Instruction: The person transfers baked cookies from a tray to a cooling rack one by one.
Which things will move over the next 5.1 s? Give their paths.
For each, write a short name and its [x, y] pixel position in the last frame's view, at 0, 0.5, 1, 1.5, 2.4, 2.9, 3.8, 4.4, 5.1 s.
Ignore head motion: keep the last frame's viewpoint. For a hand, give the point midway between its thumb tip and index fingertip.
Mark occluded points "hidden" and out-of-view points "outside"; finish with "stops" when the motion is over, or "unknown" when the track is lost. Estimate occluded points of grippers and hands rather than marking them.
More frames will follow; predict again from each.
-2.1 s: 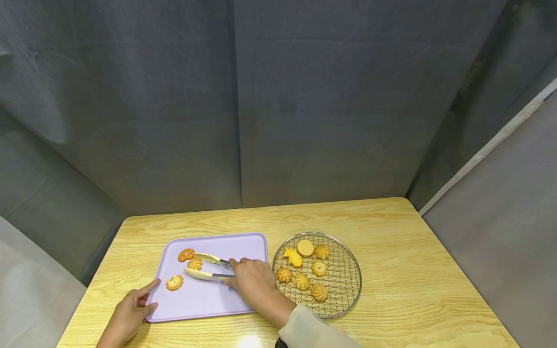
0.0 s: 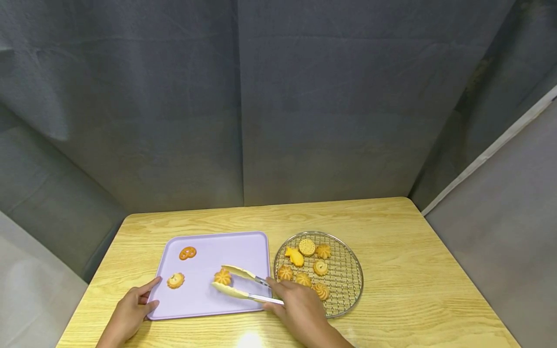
metal tongs with cream tips: [254, 288] [266, 287] [278, 286] [300, 287] [342, 282] [361, 281] [355, 285] [327, 282] [295, 277]
star-shaped piped cookie: [223, 277] [236, 276] [251, 273] [274, 268] [316, 261] [335, 259] [336, 264] stops
right hand: [274, 287] [288, 289] [303, 291] [323, 292] [362, 291] [379, 289] [370, 288] [345, 286] [313, 278]

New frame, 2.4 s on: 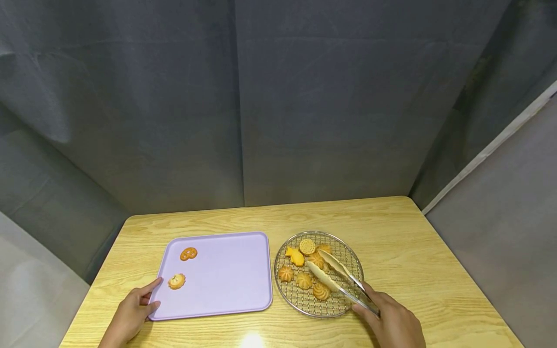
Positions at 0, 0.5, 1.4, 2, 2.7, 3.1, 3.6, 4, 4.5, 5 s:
metal tongs with cream tips: [343, 281] [361, 281] [355, 284] [327, 281] [295, 276] [276, 269] [251, 263] [236, 261] [219, 260] [211, 255]
star-shaped piped cookie: [316, 261] [335, 258] [336, 263] stops
right hand: [363, 290] [380, 288] [371, 288] [345, 285] [313, 278] [293, 270] [270, 263] [254, 261] [239, 260] [231, 257]

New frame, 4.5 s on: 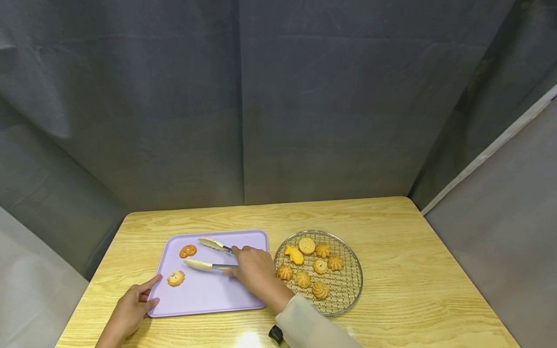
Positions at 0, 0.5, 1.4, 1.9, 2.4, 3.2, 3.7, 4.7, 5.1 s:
metal tongs with cream tips: [218, 258] [211, 252] [224, 257] [233, 271] [250, 276] [288, 275] [318, 277] [363, 298] [364, 295]
brown pretzel-shaped cookie: [188, 251] [190, 248] [205, 250] [212, 264] [227, 268] [264, 265] [293, 262] [338, 282] [339, 282]
right hand: [238, 258] [230, 255] [241, 259] [252, 270] [268, 276] [305, 277] [335, 282] [379, 303] [383, 300]

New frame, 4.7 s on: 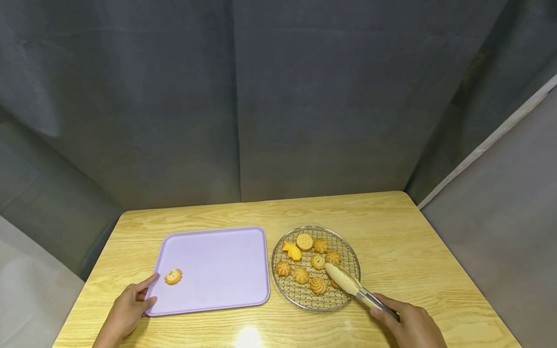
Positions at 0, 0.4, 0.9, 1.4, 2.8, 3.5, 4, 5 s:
metal tongs with cream tips: [361, 293] [362, 290] [370, 279] [351, 279] [284, 279] [257, 278] [235, 282] [196, 283]
right hand: [377, 297] [380, 294] [388, 285] [368, 283] [306, 278] [276, 275] [255, 278] [218, 280]

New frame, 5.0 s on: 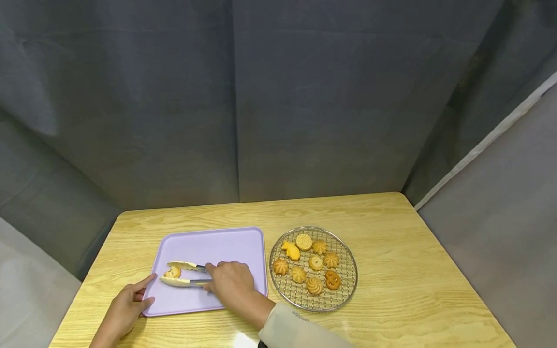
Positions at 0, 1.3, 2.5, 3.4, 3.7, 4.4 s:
metal tongs with cream tips: [194, 276] [237, 284] [304, 294] [330, 302] [340, 294] [370, 269]
round swirl cookie with dark specks: [172, 274] [208, 276] [276, 278] [296, 292] stops
right hand: [216, 274] [257, 282] [323, 297] [349, 304] [357, 297] [385, 277]

